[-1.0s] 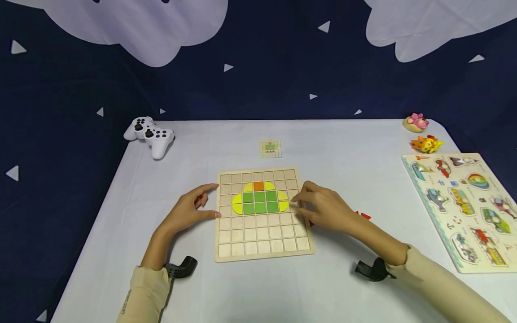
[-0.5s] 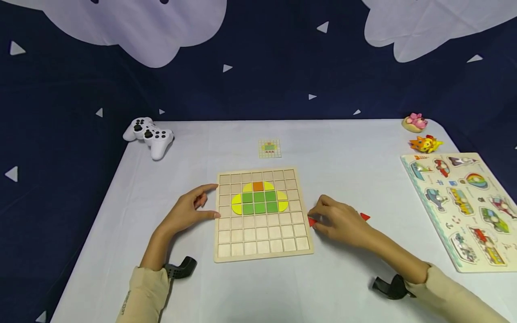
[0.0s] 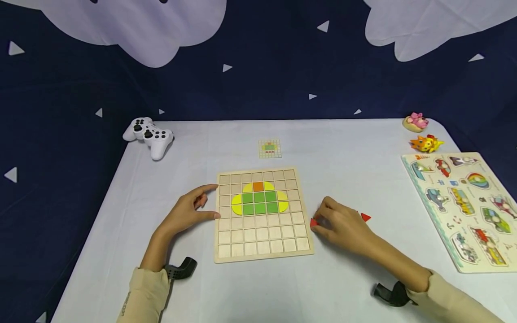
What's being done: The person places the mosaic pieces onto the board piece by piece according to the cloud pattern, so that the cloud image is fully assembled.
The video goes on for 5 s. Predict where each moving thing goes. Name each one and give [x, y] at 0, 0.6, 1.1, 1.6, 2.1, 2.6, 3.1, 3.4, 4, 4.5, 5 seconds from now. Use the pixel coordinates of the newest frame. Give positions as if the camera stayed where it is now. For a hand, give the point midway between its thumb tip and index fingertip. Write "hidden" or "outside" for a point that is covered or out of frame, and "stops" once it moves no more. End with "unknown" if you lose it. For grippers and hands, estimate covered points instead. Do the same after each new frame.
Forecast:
red triangle mosaic piece: [313, 223] [315, 226] [304, 220] [264, 220] [249, 222] stops
red triangle mosaic piece: [355, 215] [355, 215] [355, 215] [355, 215] [355, 215] [355, 215] [355, 215] [355, 215] [356, 214] [348, 214] [303, 215]
right hand: [315, 226] [317, 226] [305, 224] [264, 222] [248, 224] [248, 226] [291, 216] [331, 216] [357, 218] [350, 216] [304, 217]

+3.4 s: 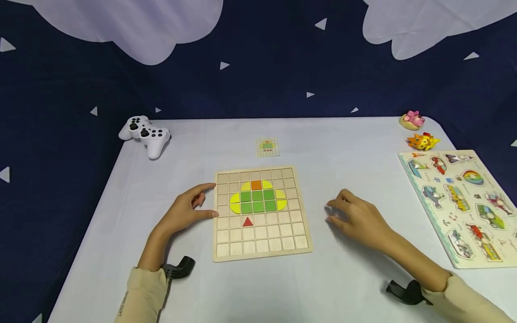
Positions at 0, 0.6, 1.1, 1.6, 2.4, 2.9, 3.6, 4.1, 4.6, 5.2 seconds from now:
red triangle mosaic piece: [353, 213] [353, 212] [346, 212] [301, 213] [259, 220] stops
right hand: [329, 214] [354, 216] [348, 214] [302, 215] [258, 220] [262, 221] [322, 214] [363, 214] stops

